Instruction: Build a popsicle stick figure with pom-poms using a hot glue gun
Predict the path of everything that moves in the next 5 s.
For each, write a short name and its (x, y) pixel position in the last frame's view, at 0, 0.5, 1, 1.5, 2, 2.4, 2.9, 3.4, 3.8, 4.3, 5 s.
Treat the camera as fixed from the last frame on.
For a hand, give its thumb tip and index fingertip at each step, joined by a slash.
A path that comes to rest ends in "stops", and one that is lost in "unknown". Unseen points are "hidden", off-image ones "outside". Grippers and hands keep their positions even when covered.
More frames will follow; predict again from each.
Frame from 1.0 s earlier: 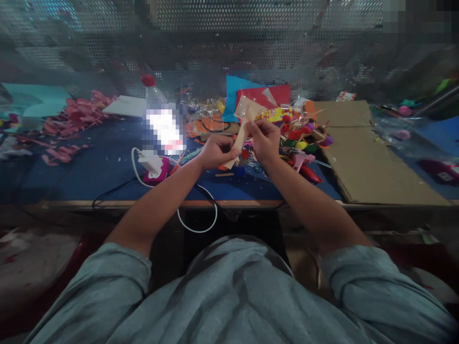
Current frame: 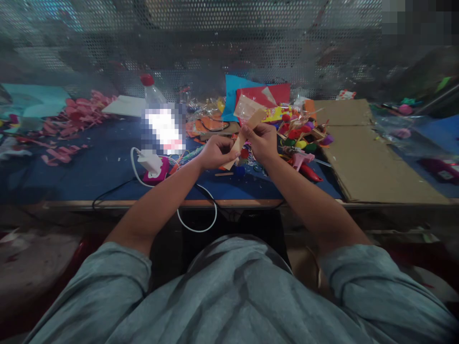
tan paper strip: (240, 140) (240, 139) (235, 149) (236, 147) (232, 147) (232, 146) (230, 141) (230, 135) (231, 137) (232, 138) (236, 139)
left hand: (243, 155)/(229, 158) (244, 157)/(228, 157) (241, 145)/(232, 154) (241, 149)/(230, 157) (239, 140)/(231, 152) (238, 137)/(231, 151) (234, 133)/(227, 146) (234, 134)/(230, 144) (235, 135)/(238, 138) (236, 135)/(237, 141) (238, 137)/(242, 140)
right hand: (244, 127)/(241, 136) (243, 127)/(242, 137) (235, 136)/(237, 142) (244, 127)/(248, 138) (237, 135)/(235, 141) (237, 134)/(237, 139) (232, 143)/(239, 146) (228, 151)/(234, 153) (229, 145)/(234, 152) (232, 140)/(239, 151) (241, 134)/(244, 145)

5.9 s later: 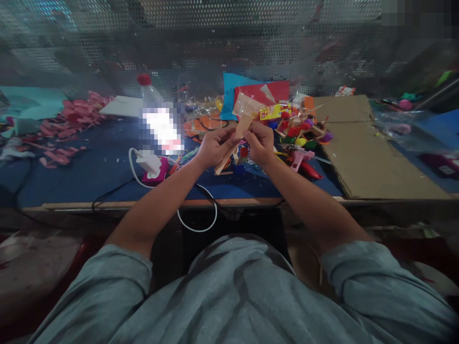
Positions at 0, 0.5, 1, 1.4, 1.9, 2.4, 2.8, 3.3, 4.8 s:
left hand: (241, 140)/(243, 133) (242, 142)/(238, 141) (244, 143)/(237, 144) (244, 144)/(237, 144) (245, 147)/(238, 150) (238, 144)/(237, 141) (232, 148)/(239, 139) (241, 146)/(236, 143) (244, 140)/(240, 147)

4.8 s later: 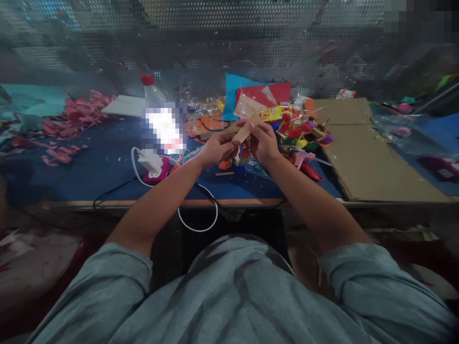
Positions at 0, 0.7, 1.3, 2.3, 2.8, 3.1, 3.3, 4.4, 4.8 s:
tan paper strip: (242, 134) (241, 126) (245, 126) (246, 132) (228, 155) (233, 157) (234, 161) (232, 162) (226, 169)
left hand: (245, 141)/(241, 147) (235, 134)/(235, 126) (238, 135)/(237, 132) (244, 144)/(238, 142) (241, 143)/(234, 140) (240, 143)/(230, 145) (241, 145)/(232, 149) (240, 143)/(230, 148) (241, 140)/(230, 150)
right hand: (249, 122)/(240, 129) (251, 120)/(250, 123) (259, 113)/(249, 116) (265, 111)/(247, 121) (243, 127)/(238, 139) (238, 130)/(233, 135) (236, 134)/(234, 135) (244, 130)/(239, 124) (239, 136)/(238, 135)

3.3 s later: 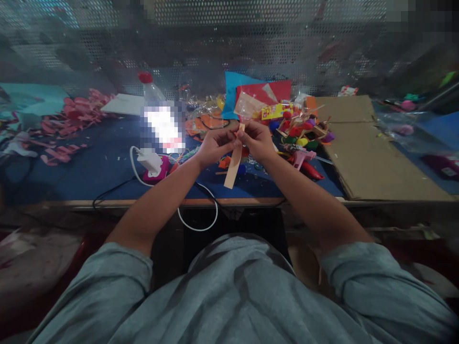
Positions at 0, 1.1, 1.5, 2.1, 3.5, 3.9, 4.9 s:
tan paper strip: (235, 161) (232, 161) (226, 168) (234, 160) (240, 132) (234, 128) (236, 130)
left hand: (241, 144)/(232, 148) (240, 142)/(230, 147) (241, 139)/(230, 150) (238, 134)/(229, 145) (228, 124)/(224, 124) (233, 129)/(231, 122) (235, 132)/(238, 131)
right hand: (237, 133)/(234, 134) (244, 129)/(240, 123) (239, 135)/(239, 134) (237, 134)/(238, 133) (258, 122)/(254, 118) (232, 136)/(232, 136) (238, 134)/(237, 128)

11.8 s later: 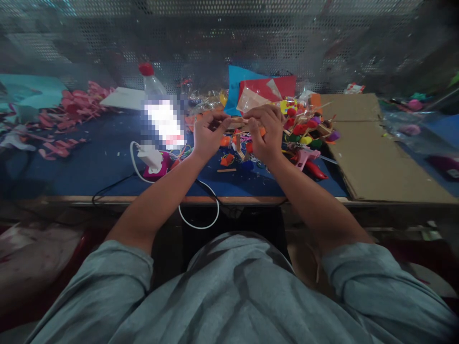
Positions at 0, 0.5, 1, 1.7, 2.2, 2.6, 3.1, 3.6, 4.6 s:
tan paper strip: (237, 120) (252, 82) (285, 123) (284, 114) (282, 111) (280, 111) (277, 108) (278, 102) (276, 100)
left hand: (233, 119)/(229, 119) (219, 111)/(217, 113) (237, 128)/(234, 129) (240, 129)/(238, 129) (244, 132)/(237, 135) (240, 128)/(236, 131) (238, 127)/(237, 135) (243, 132)/(239, 139) (242, 132)/(236, 140)
right hand: (250, 121)/(243, 122) (250, 131)/(244, 128) (241, 131)/(240, 128) stops

